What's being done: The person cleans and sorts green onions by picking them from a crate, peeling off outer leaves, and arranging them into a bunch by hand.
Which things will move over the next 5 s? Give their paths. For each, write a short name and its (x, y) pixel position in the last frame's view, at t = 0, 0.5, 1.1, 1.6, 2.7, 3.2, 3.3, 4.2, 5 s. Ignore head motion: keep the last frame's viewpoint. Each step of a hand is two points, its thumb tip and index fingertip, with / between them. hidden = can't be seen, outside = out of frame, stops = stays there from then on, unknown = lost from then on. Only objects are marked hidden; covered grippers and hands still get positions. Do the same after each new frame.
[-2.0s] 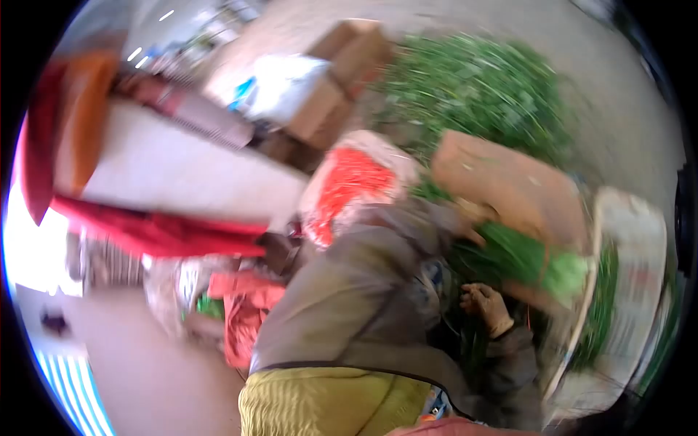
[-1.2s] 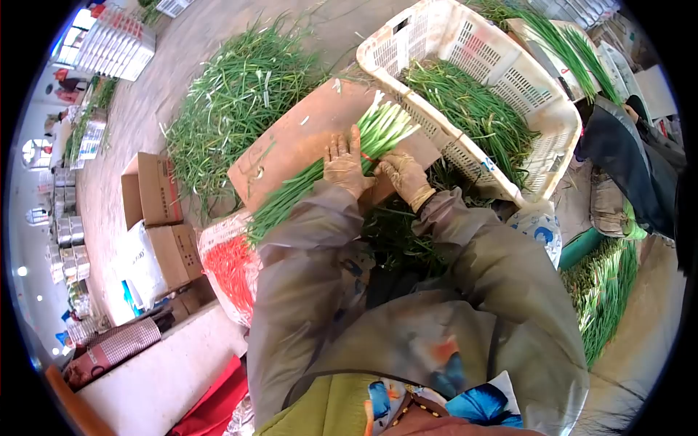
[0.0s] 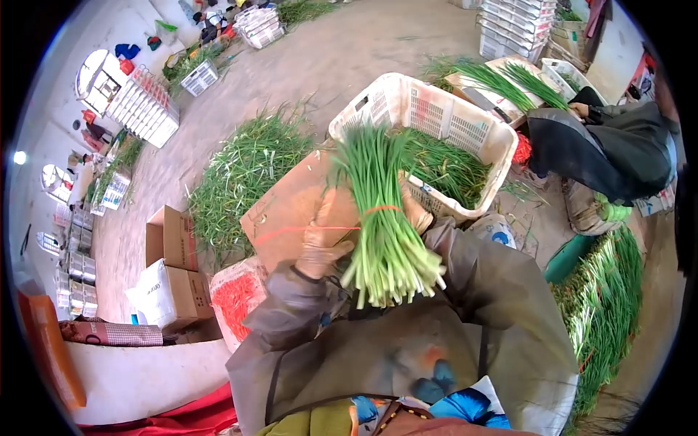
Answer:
green onion bunch tied with a red band: (380, 207) (409, 195) (411, 196) (353, 197) (421, 194) (419, 188) (427, 191) (428, 207) (425, 208)
left hand: (342, 232)/(335, 197) (387, 208)/(401, 197) (403, 227)/(408, 212) (341, 221)/(346, 208) (399, 231)/(406, 212) (420, 209)/(422, 188) (427, 214)/(428, 194) (418, 237)/(425, 219) (420, 238)/(425, 217)
right hand: (401, 173)/(363, 189) (441, 196)/(431, 188) (491, 124)/(485, 109) (585, 179)/(580, 194) (446, 225)/(420, 209) (500, 197)/(494, 194) (494, 180)/(489, 174) (553, 156)/(544, 156) (572, 143)/(558, 126)

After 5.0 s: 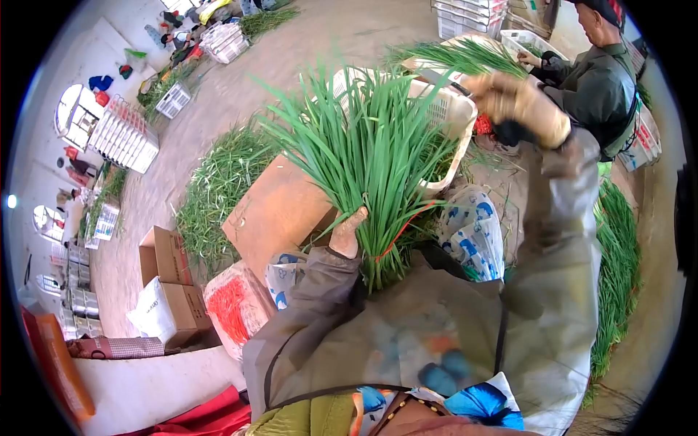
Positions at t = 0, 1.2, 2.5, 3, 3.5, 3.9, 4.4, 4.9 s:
green onion bunch tied with a red band: (373, 185) (379, 191) (360, 189) (360, 191) (361, 170) (362, 172) (345, 184) (332, 182)
left hand: (366, 211)/(372, 192) (367, 211)/(369, 199) (361, 216)/(360, 202) (355, 214)/(363, 202) (345, 177)/(345, 163) (355, 209)/(354, 193) (331, 193)/(338, 181) (338, 196)/(332, 185)
right hand: (492, 89)/(477, 78) (408, 130)/(402, 119) (377, 87)/(374, 87) (332, 91)/(334, 87) (368, 184)/(373, 164) (366, 186)/(377, 163) (358, 196)/(358, 179) (322, 158)/(321, 159)

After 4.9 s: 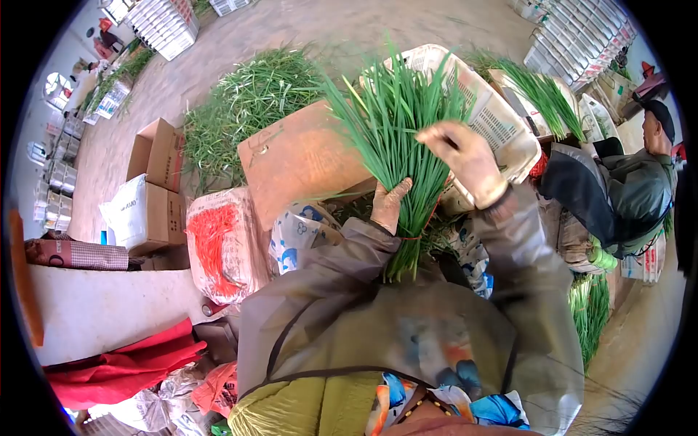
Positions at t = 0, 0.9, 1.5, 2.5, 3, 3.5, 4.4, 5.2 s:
green onion bunch tied with a red band: (409, 163) (391, 158) (363, 154) (358, 147) (418, 106) (377, 149) (371, 144) (432, 174)
left hand: (410, 182)/(405, 166) (381, 176)/(393, 169) (366, 167)/(362, 159) (349, 144)/(353, 139) (346, 130)/(343, 125) (357, 134)/(372, 131) (360, 139)/(369, 137) (432, 166)/(450, 172)
right hand: (431, 142)/(426, 141) (399, 141)/(394, 137) (356, 161)/(353, 159) (414, 185)/(418, 180) (447, 137)/(442, 139) (435, 190)/(437, 179) (392, 181)/(391, 167) (446, 213)/(449, 202)

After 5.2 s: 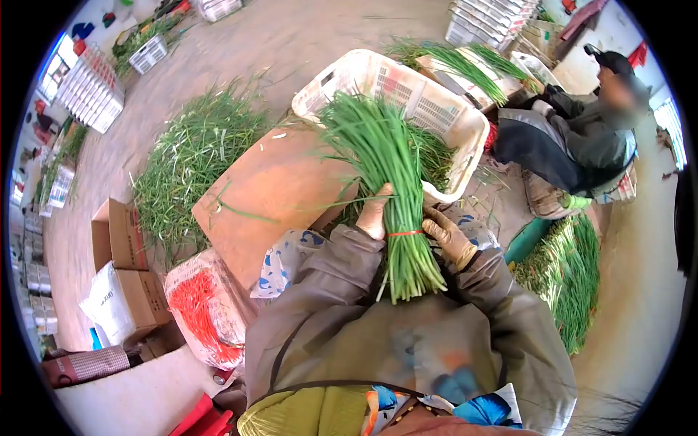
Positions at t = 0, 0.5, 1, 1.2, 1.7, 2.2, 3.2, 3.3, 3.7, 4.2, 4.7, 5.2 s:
green onion bunch tied with a red band: (395, 191) (480, 218) (508, 211) (519, 217) (569, 256) (559, 342) hidden hidden hidden hidden hidden hidden
handful of loose green onions: hidden hidden hidden hidden hidden hidden (405, 158) (397, 140) (349, 153) (368, 150) (383, 133) (372, 112)
left hand: (394, 183)/(411, 183) (444, 223)/(447, 217) (501, 174)/(509, 179) (514, 177)/(520, 187) (388, 70)/(392, 68) (369, 180)/(375, 176) (380, 186)/(378, 183) (381, 185)/(380, 182) (384, 185)/(382, 184) (379, 177)/(377, 173) (390, 120)/(371, 121) (374, 106)/(370, 93)
right hand: (420, 225)/(418, 211) (492, 246)/(459, 238) (514, 245)/(494, 229) (519, 245)/(495, 235) (574, 271)/(566, 257) (564, 320)/(559, 314) (402, 168)/(410, 168) (395, 147)/(404, 143) (355, 171)/(360, 149) (372, 160)/(370, 161) (395, 151)/(385, 143) (450, 118)/(444, 109)

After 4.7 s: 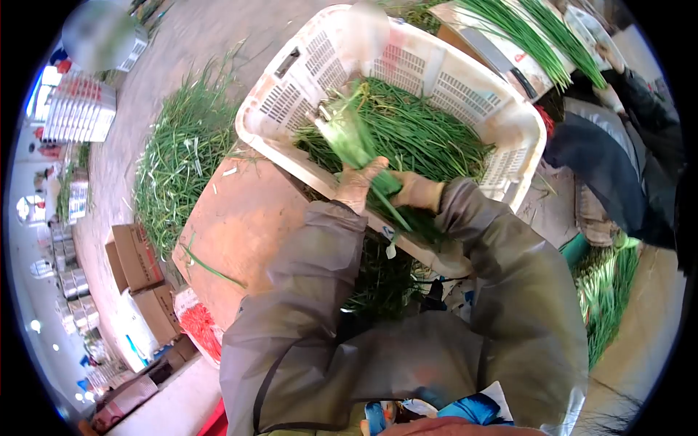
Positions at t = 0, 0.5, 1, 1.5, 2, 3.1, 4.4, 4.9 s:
handful of loose green onions: (371, 169) (295, 238) (312, 384) (270, 430) (262, 424) (276, 416) (285, 429) (261, 432)
small bunch of peeled green onions: hidden hidden hidden hidden hidden hidden (323, 379) (344, 358)
left hand: (377, 158)/(354, 143) (294, 230)/(292, 178) (307, 404)/(334, 363) outside/(278, 418) (263, 430)/(263, 414) (282, 419)/(271, 404) (280, 435)/(295, 423) outside/(272, 427)
right hand: (390, 202)/(379, 179) (486, 184)/(479, 156) (315, 370)/(311, 346) outside (291, 419)/(296, 398) (277, 415)/(273, 405) (276, 395)/(291, 339) (334, 363)/(329, 339)

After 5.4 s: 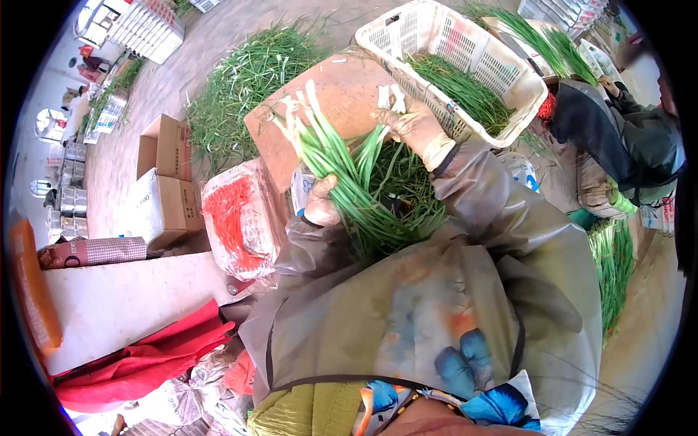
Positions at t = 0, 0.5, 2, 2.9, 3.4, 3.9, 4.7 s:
handful of loose green onions: (344, 180) (343, 164) (364, 170) (374, 167) (354, 173) (368, 173) (373, 175)
small bunch of peeled green onions: (380, 133) (384, 114) (383, 119) (393, 117) (415, 131) (397, 137) (404, 143)
left hand: (334, 175)/(348, 151) (334, 139)/(337, 135) (363, 153)/(376, 142) (375, 149)/(379, 143) (344, 154)/(355, 149) (362, 151)/(369, 146) (378, 156)/(369, 143)
right hand: (376, 108)/(375, 112) (391, 88)/(384, 87) (373, 111)/(378, 98) (376, 111)/(380, 95) (401, 117)/(395, 105) (364, 122)/(370, 114) (389, 132)/(393, 129)

